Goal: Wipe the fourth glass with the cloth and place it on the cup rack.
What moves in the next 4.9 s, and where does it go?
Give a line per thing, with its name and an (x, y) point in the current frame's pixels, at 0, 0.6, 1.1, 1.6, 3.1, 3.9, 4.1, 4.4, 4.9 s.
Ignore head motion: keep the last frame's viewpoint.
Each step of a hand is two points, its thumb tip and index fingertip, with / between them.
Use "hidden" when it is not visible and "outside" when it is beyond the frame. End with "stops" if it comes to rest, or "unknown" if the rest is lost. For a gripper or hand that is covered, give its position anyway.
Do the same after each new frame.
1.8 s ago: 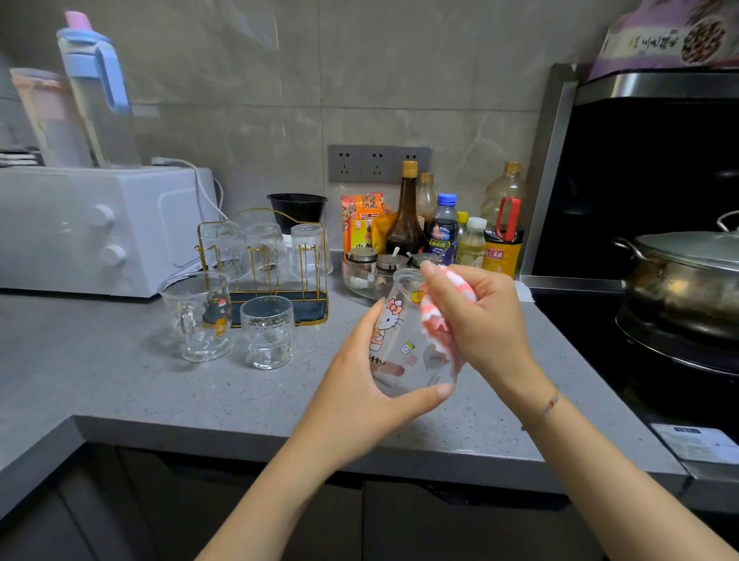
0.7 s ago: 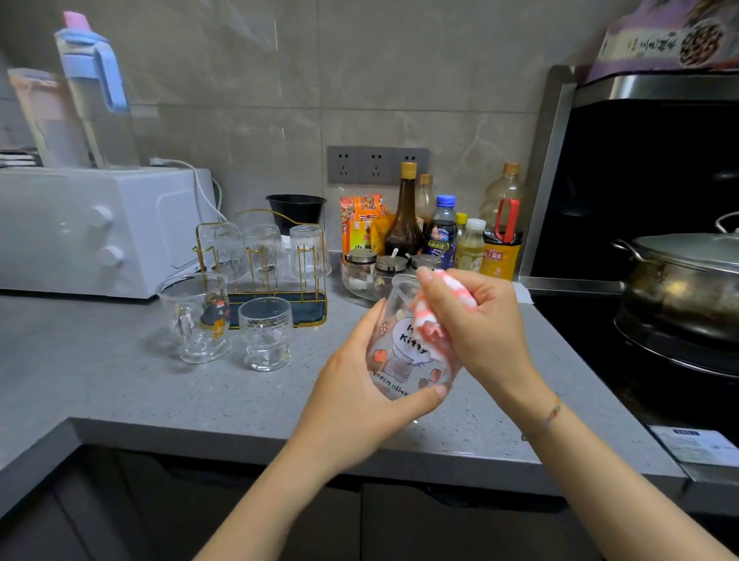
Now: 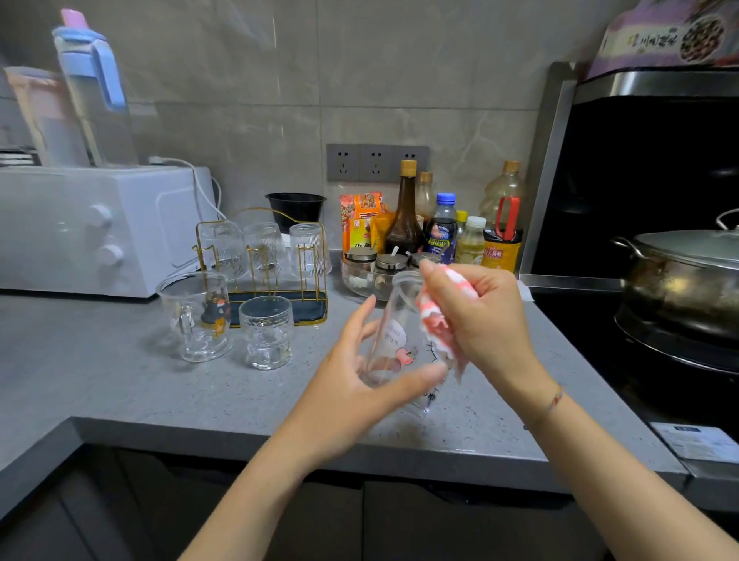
Hello Kitty glass: (406, 341) (385, 348) (354, 350) (312, 282) (301, 255) (305, 272) stops
pink and white striped cloth: (438, 315) (453, 308) (442, 368) (451, 365) stops
left hand: (444, 380)/(388, 287) (380, 342)/(427, 339) (354, 336)/(378, 340) (327, 283)/(286, 266) (291, 284)/(289, 304) (292, 284)/(289, 302) (293, 283)/(289, 300) (303, 286)/(283, 275) (300, 328)/(247, 288)
right hand: (421, 260)/(428, 310) (468, 246)/(438, 280) (439, 353)/(451, 348) (348, 295)/(341, 304) (298, 246)/(296, 217) (297, 259)/(294, 234) (296, 258)/(296, 229) (305, 251)/(313, 223) (363, 310)/(364, 282)

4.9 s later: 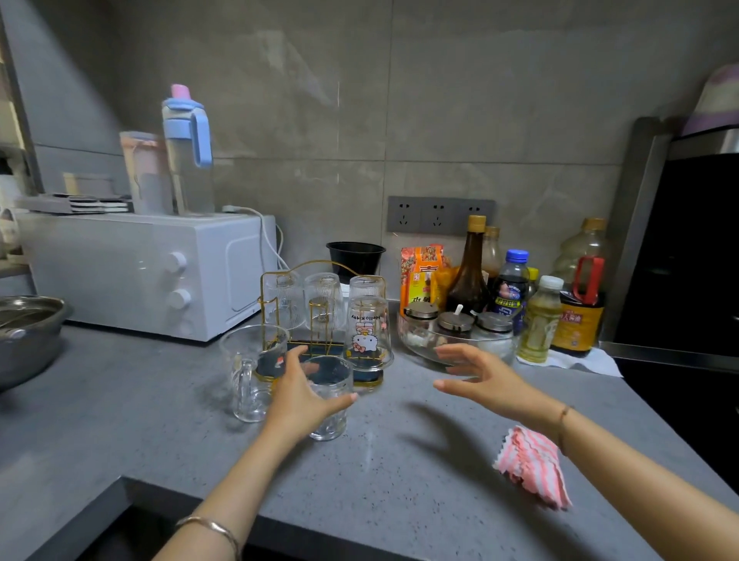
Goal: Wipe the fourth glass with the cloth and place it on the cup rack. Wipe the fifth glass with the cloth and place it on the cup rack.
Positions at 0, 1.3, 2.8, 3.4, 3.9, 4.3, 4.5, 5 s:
pink and white striped cloth: (532, 464) (518, 474) (582, 558) (567, 554) (509, 457) (559, 500) (548, 493) (540, 495)
short clear textured glass: (328, 396) (495, 487) (476, 467) (476, 467) (476, 467) (476, 467) (476, 467) (474, 481)
left hand: (360, 397)/(306, 345) (526, 468)/(457, 397) (560, 503)/(584, 486) (523, 460)/(570, 481) (498, 423)/(532, 423) (551, 467)/(536, 418) (487, 489)/(404, 389) (473, 480)/(421, 418)
right hand: (433, 384)/(433, 349) (548, 453)/(557, 447) (568, 515)/(561, 474) (587, 481)/(590, 486) (581, 472)/(572, 411) (602, 474)/(537, 446) (582, 470)/(526, 449) (583, 475)/(529, 455)

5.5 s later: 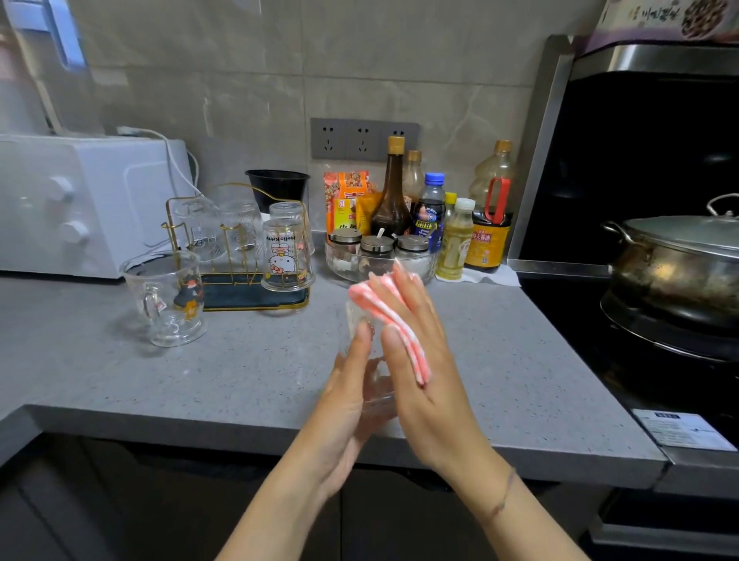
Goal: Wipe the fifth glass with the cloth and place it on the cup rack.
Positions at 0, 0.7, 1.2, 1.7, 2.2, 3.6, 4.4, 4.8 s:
pink and white striped cloth: (388, 318) (383, 351) (404, 311) (377, 328) (410, 304) (372, 341) (365, 349) (394, 297)
short clear textured glass: (372, 359) (369, 324) (369, 338) (365, 315) (372, 326) (366, 295) (351, 294) (360, 327)
left hand: (370, 322)/(405, 326) (351, 291)/(416, 303) (346, 296)/(405, 294) (337, 285)/(401, 292) (353, 284)/(407, 290) (339, 258)/(399, 276) (325, 256)/(384, 282) (347, 285)/(406, 287)
right hand: (389, 319)/(368, 271) (383, 369)/(354, 317) (392, 331)/(386, 261) (369, 352)/(345, 289) (400, 312)/(394, 253) (370, 362)/(341, 301) (358, 378)/(333, 310) (386, 301)/(377, 235)

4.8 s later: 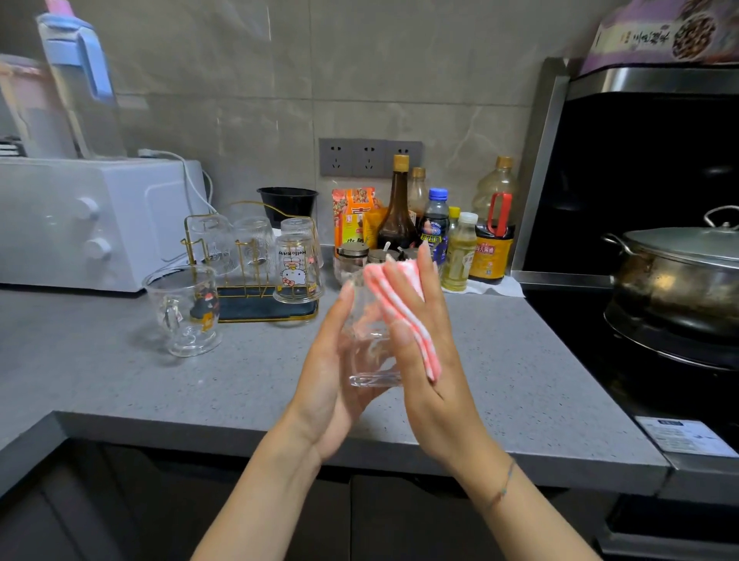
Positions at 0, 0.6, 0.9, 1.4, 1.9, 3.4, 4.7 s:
pink and white striped cloth: (402, 307) (371, 349) (404, 306) (370, 361) (399, 321) (378, 355) (428, 309)
short clear textured glass: (376, 330) (373, 305) (377, 335) (368, 307) (369, 351) (374, 316) (393, 341)
left hand: (358, 296)/(412, 298) (341, 275)/(402, 288) (356, 295)/(414, 308) (337, 270)/(405, 300) (363, 311)/(405, 325) (345, 319)/(387, 319) (378, 311)/(430, 323)
right hand: (395, 311)/(386, 251) (361, 370)/(332, 317) (394, 310)/(390, 249) (360, 382)/(339, 323) (391, 319)/(374, 270) (362, 366)/(344, 315) (420, 313)/(422, 251)

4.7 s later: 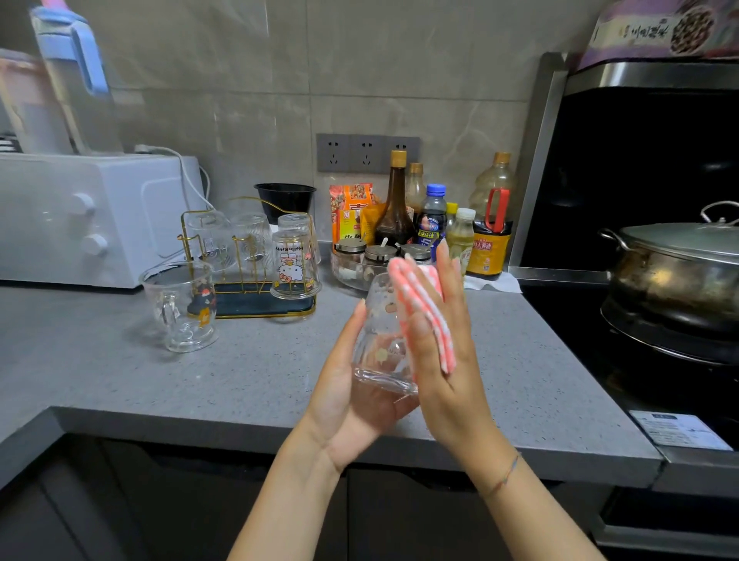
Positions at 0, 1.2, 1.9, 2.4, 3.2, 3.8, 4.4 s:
pink and white striped cloth: (421, 303) (402, 347) (397, 391) (401, 396) (402, 388) (399, 390) (412, 380)
short clear textured glass: (388, 335) (377, 376) (374, 400) (386, 405) (388, 400) (386, 390) (402, 388)
left hand: (373, 306)/(425, 318) (389, 361)/(404, 364) (327, 363)/(377, 374) (356, 388)/(369, 359) (383, 387)/(373, 356) (357, 341)/(399, 378) (372, 365)/(389, 345)
right hand: (414, 307)/(416, 246) (392, 319)/(380, 343) (370, 421)/(359, 391) (382, 424)/(365, 389) (376, 424)/(381, 415) (371, 435)/(360, 385) (393, 385)/(376, 376)

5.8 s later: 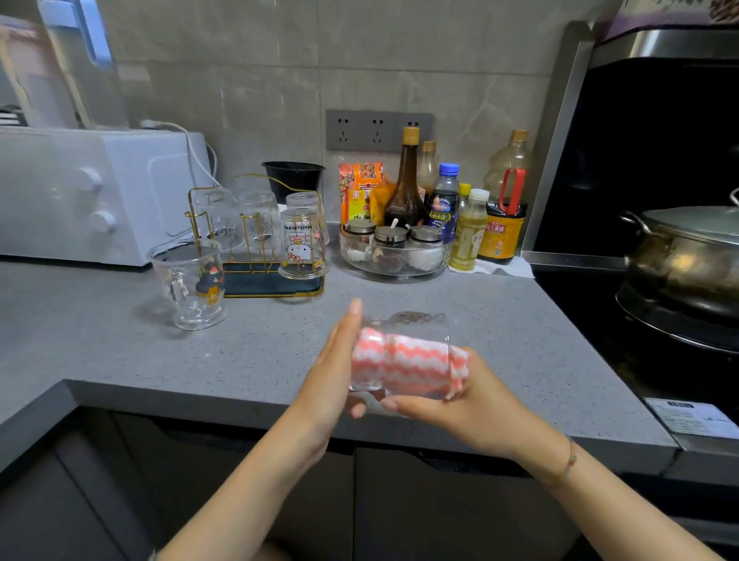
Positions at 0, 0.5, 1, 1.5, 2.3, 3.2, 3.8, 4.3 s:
pink and white striped cloth: (410, 364) (415, 363) (414, 347) (424, 360) (424, 364) (423, 383) (425, 320) (388, 368)
short clear textured glass: (400, 356) (400, 361) (393, 344) (409, 359) (412, 371) (399, 410) (394, 364) (371, 327)
left hand: (364, 304)/(393, 331) (382, 333)/(383, 312) (363, 323)/(381, 302) (394, 348)/(395, 307) (412, 386)/(417, 305) (419, 390)/(418, 356) (378, 307)/(420, 336) (354, 292)/(417, 331)
right hand: (383, 399)/(369, 356) (412, 347)/(384, 340) (382, 373)/(372, 339) (424, 338)/(392, 336) (428, 383)/(395, 353) (405, 396)/(387, 387) (414, 326)/(381, 292) (389, 399)/(360, 354)

